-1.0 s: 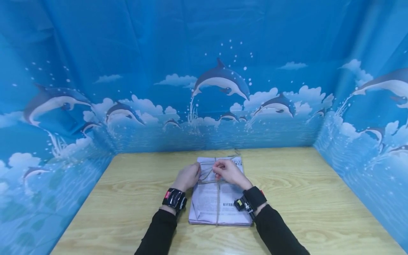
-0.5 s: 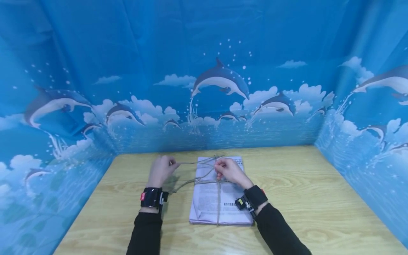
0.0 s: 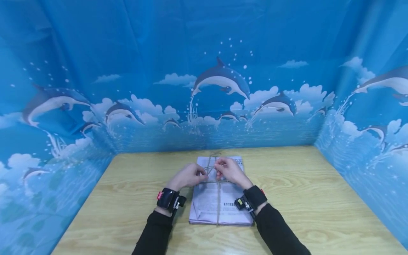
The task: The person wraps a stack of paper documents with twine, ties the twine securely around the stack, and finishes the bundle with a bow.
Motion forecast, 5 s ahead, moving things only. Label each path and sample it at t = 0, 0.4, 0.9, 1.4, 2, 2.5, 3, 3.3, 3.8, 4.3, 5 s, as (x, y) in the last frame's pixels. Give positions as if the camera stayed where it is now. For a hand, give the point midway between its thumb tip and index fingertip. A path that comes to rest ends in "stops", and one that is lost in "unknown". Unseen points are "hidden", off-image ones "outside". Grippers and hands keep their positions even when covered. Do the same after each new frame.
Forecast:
left hand: (206, 180) (204, 183) (192, 171) (208, 178) (211, 190) (211, 182) (209, 177) (209, 177) (210, 181) (207, 180) (210, 175)
right hand: (214, 167) (213, 167) (213, 167) (214, 168) (212, 167) (212, 167) (211, 170) (205, 193) (216, 176) (231, 163) (237, 155)

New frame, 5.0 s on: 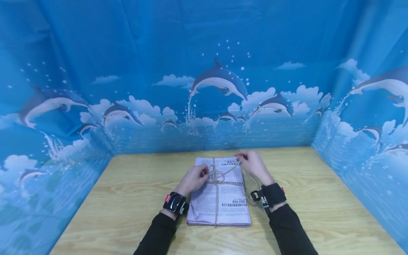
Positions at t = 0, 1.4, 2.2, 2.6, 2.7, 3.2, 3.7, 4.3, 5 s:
right hand: (235, 156) (226, 184) (219, 176) (223, 179) (222, 179) (218, 177) (219, 174) (222, 170) (222, 170)

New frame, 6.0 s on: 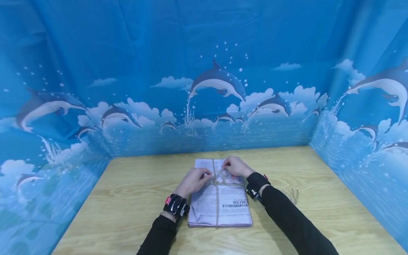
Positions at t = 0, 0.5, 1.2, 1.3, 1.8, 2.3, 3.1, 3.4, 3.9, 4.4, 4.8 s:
left hand: (211, 177) (210, 183) (209, 184) (209, 183) (207, 182) (206, 181) (210, 176) (212, 179) (210, 176) (210, 185) (210, 186)
right hand: (223, 168) (219, 172) (217, 172) (217, 173) (212, 176) (208, 177) (209, 172) (207, 172) (214, 175) (218, 173) (220, 168)

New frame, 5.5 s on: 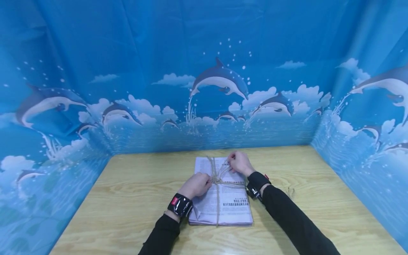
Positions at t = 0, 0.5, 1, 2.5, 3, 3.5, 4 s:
right hand: (228, 161) (217, 177) (220, 168) (221, 165) (221, 164) (231, 164) unknown

